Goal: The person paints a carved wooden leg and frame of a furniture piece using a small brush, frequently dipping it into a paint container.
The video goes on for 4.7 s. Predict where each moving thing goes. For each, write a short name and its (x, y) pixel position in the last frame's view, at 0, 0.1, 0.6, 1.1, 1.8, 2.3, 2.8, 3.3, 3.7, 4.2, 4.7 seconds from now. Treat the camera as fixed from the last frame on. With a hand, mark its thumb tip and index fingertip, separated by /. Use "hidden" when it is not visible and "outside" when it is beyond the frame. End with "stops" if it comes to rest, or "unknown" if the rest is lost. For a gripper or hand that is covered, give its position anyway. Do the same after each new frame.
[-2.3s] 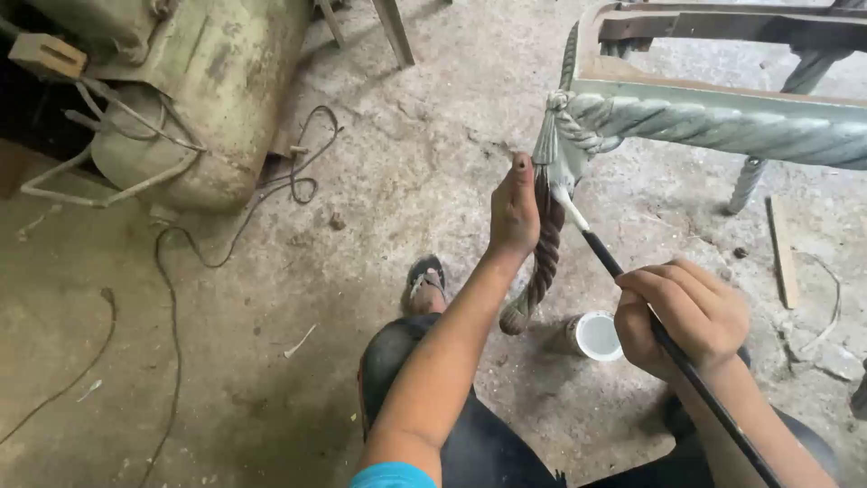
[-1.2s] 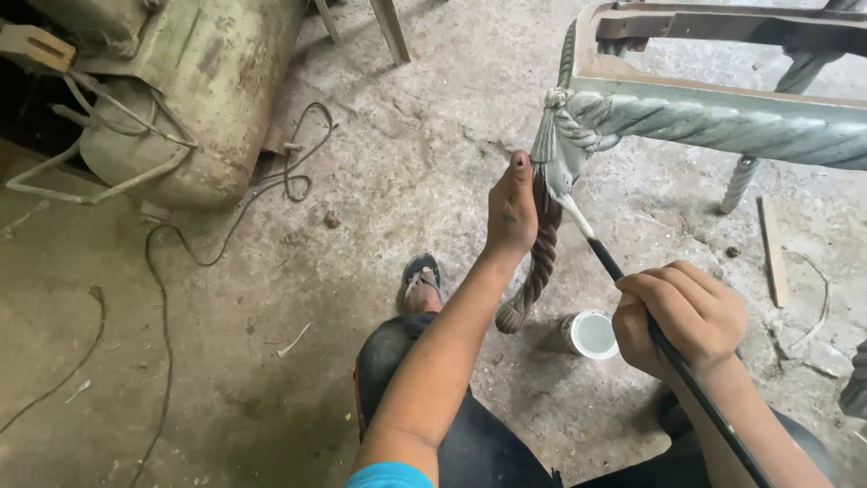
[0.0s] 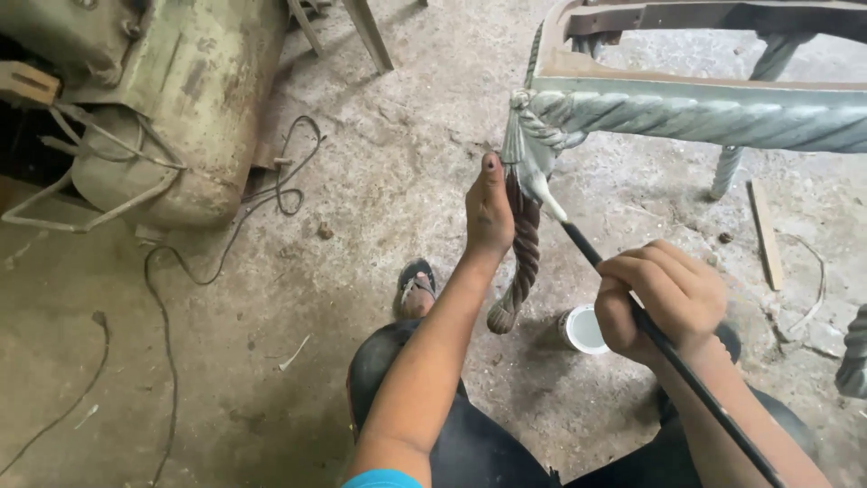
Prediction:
long black-handled paintbrush: (653, 332) (668, 335) (655, 319) (644, 307) (630, 321) (651, 329) (623, 340) (639, 336) (690, 320) (629, 306) (610, 334)
carved wooden chair frame: (648, 117) (650, 116) (650, 118) (646, 117) (645, 114) (645, 119) (648, 121) (646, 120) (648, 117) (630, 127) (600, 136)
left hand: (491, 161)/(502, 201) (491, 160)/(498, 201) (489, 164)/(504, 201) (493, 163)/(500, 204) (493, 164)/(506, 201) (493, 164)/(504, 202) (499, 172)/(507, 190) (483, 163)/(486, 157) (483, 151)/(498, 146) (502, 162)/(540, 167) (485, 170)/(499, 148)
right hand: (626, 269)/(601, 275) (647, 275)/(615, 286) (628, 262)/(605, 269) (619, 252)/(603, 252) (614, 264)/(588, 275) (633, 280)/(612, 285) (603, 285)/(590, 290) (618, 277)/(603, 287) (645, 261)/(631, 263) (610, 306)/(609, 304) (602, 332)/(602, 327)

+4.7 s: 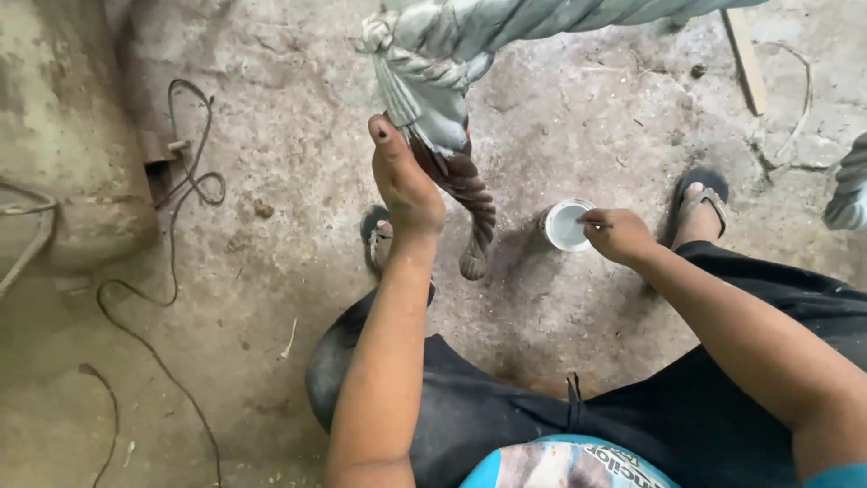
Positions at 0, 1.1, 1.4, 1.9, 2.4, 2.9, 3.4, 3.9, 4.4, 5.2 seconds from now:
long black-handled paintbrush: (593, 225) (695, 169) (781, 114) (732, 77) (729, 68) (734, 62) (754, 62) (764, 76) (745, 85) (739, 105)
carved wooden chair frame: (522, 16) outside outside outside outside outside outside outside outside outside
left hand: (382, 121)/(397, 74) (365, 85)/(444, 67) (347, 65)/(429, 58) (365, 56)/(356, 42) (332, 89)/(316, 92) (335, 101)/(316, 97) (342, 101)/(315, 101) (339, 99)/(319, 101) (329, 98)/(316, 100) (358, 72)/(319, 60)
right hand: (586, 226)/(584, 220) (680, 166)/(661, 169) (725, 99)/(710, 94) (688, 57)/(656, 48) (685, 52)/(654, 48) (683, 47)/(651, 44) (703, 47)/(666, 39) (725, 59)/(687, 49) (709, 68)/(673, 55) (714, 86)/(691, 79)

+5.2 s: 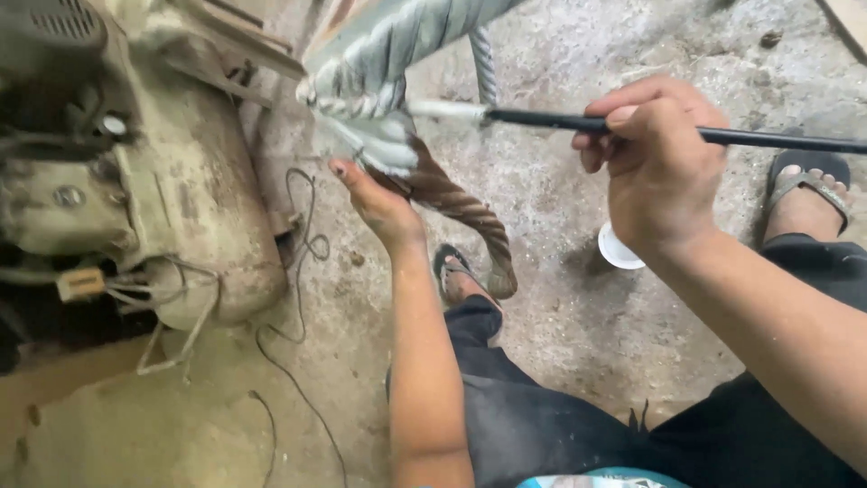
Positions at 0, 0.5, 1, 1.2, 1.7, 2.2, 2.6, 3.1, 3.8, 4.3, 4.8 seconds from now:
long black-handled paintbrush: (650, 130) (530, 273) (519, 272) (570, 192) (656, 77) (599, 53) (619, 52) (652, 35) (586, 52) (586, 45) (605, 55)
carved wooden chair frame: (413, 30) (396, 158) (410, 170) (411, 168) (357, 110) (358, 4) (360, 3) outside outside outside outside
left hand: (338, 172)/(334, 157) (332, 160)/(390, 176) (337, 158)/(406, 158) (334, 154)/(391, 168) (322, 132)/(310, 109) (329, 130)/(334, 106) (323, 140)/(317, 120) (318, 148)/(298, 146) (321, 146)/(340, 129) (323, 140)/(336, 131) (317, 151)/(322, 143)
right hand: (622, 118)/(594, 118) (515, 249)/(506, 250) (499, 229)/(481, 233) (529, 175)/(522, 171) (596, 54)/(561, 61) (573, 37)/(540, 37) (581, 34)/(550, 34) (593, 13)/(562, 20) (551, 39)/(526, 47) (554, 28)/(529, 31) (564, 30)/(539, 35)

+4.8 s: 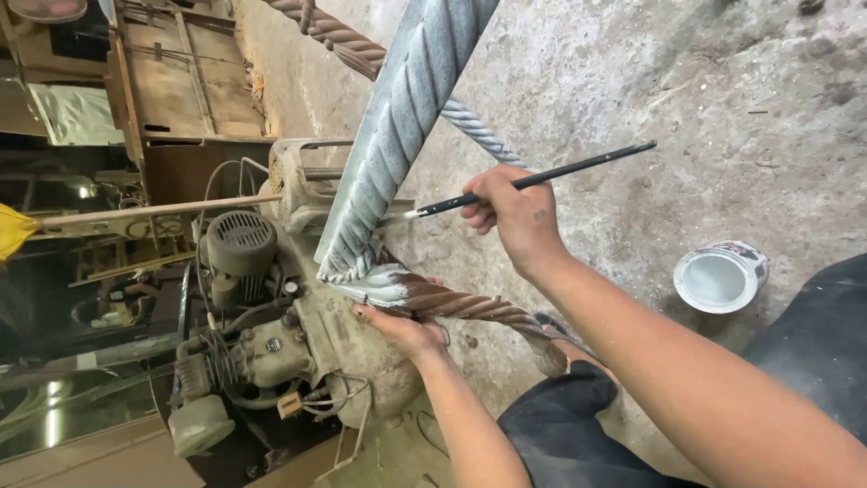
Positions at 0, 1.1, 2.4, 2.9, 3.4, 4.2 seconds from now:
long black-handled paintbrush: (520, 183) (528, 206) (520, 198) (527, 185) (609, 160) (745, 269)
carved wooden chair frame: (401, 115) (411, 141) (419, 139) (433, 133) (441, 170) (460, 206)
left hand: (362, 305)/(377, 287) (351, 305)/(368, 293) (367, 307)/(379, 295) (376, 310)/(387, 297) (381, 309)/(397, 294) (403, 329)/(411, 317)
right hand: (476, 185)/(464, 192) (494, 209)/(478, 212) (494, 201)/(480, 205) (487, 194)/(476, 199) (571, 189)/(573, 196) (729, 275)/(743, 265)

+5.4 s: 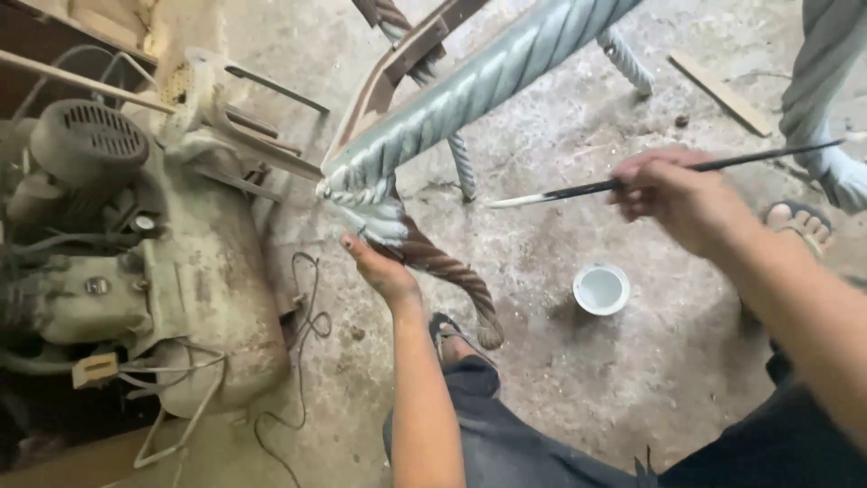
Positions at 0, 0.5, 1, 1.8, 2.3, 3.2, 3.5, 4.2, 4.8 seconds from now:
long black-handled paintbrush: (667, 174) (563, 162) (569, 162) (563, 168) (571, 173) (572, 167) (578, 164) (582, 164) (574, 169)
carved wooden chair frame: (450, 108) (446, 102) (427, 121) stops
left hand: (345, 242)/(356, 213) (348, 224)/(342, 218) (338, 255)/(336, 246) (340, 249)/(331, 244) (341, 250)/(335, 243) (343, 257)/(332, 249) (345, 248)/(332, 243) (346, 238)/(335, 230) (344, 249)/(333, 245)
right hand: (630, 176)/(614, 180) (529, 159)/(515, 156) (532, 159)/(517, 155) (523, 167)/(509, 166) (527, 172)/(513, 173) (528, 165)/(512, 164) (536, 160)/(519, 159) (536, 160)/(519, 159) (532, 168)/(517, 169)

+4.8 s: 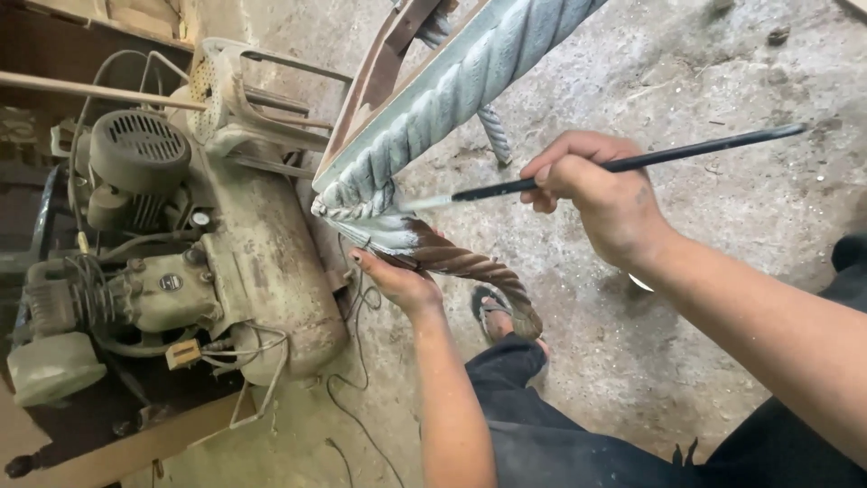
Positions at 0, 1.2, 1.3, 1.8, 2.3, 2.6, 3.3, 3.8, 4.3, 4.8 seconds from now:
long black-handled paintbrush: (596, 169) (596, 167) (584, 171) (581, 173) (580, 172) (606, 161) (615, 159) (590, 159) (599, 153) (587, 138)
carved wooden chair frame: (433, 103) (443, 103) (437, 104) (444, 108) (450, 114) (453, 114) (449, 115) (440, 113) (441, 112) (427, 106)
right hand: (542, 174)/(525, 173) (539, 173)/(523, 171) (535, 176)/(520, 178) (533, 179)/(521, 182) (534, 178)/(520, 182) (542, 168)/(523, 169) (551, 163)/(532, 164) (538, 167)/(524, 171) (543, 154)/(527, 158) (535, 138)/(518, 142)

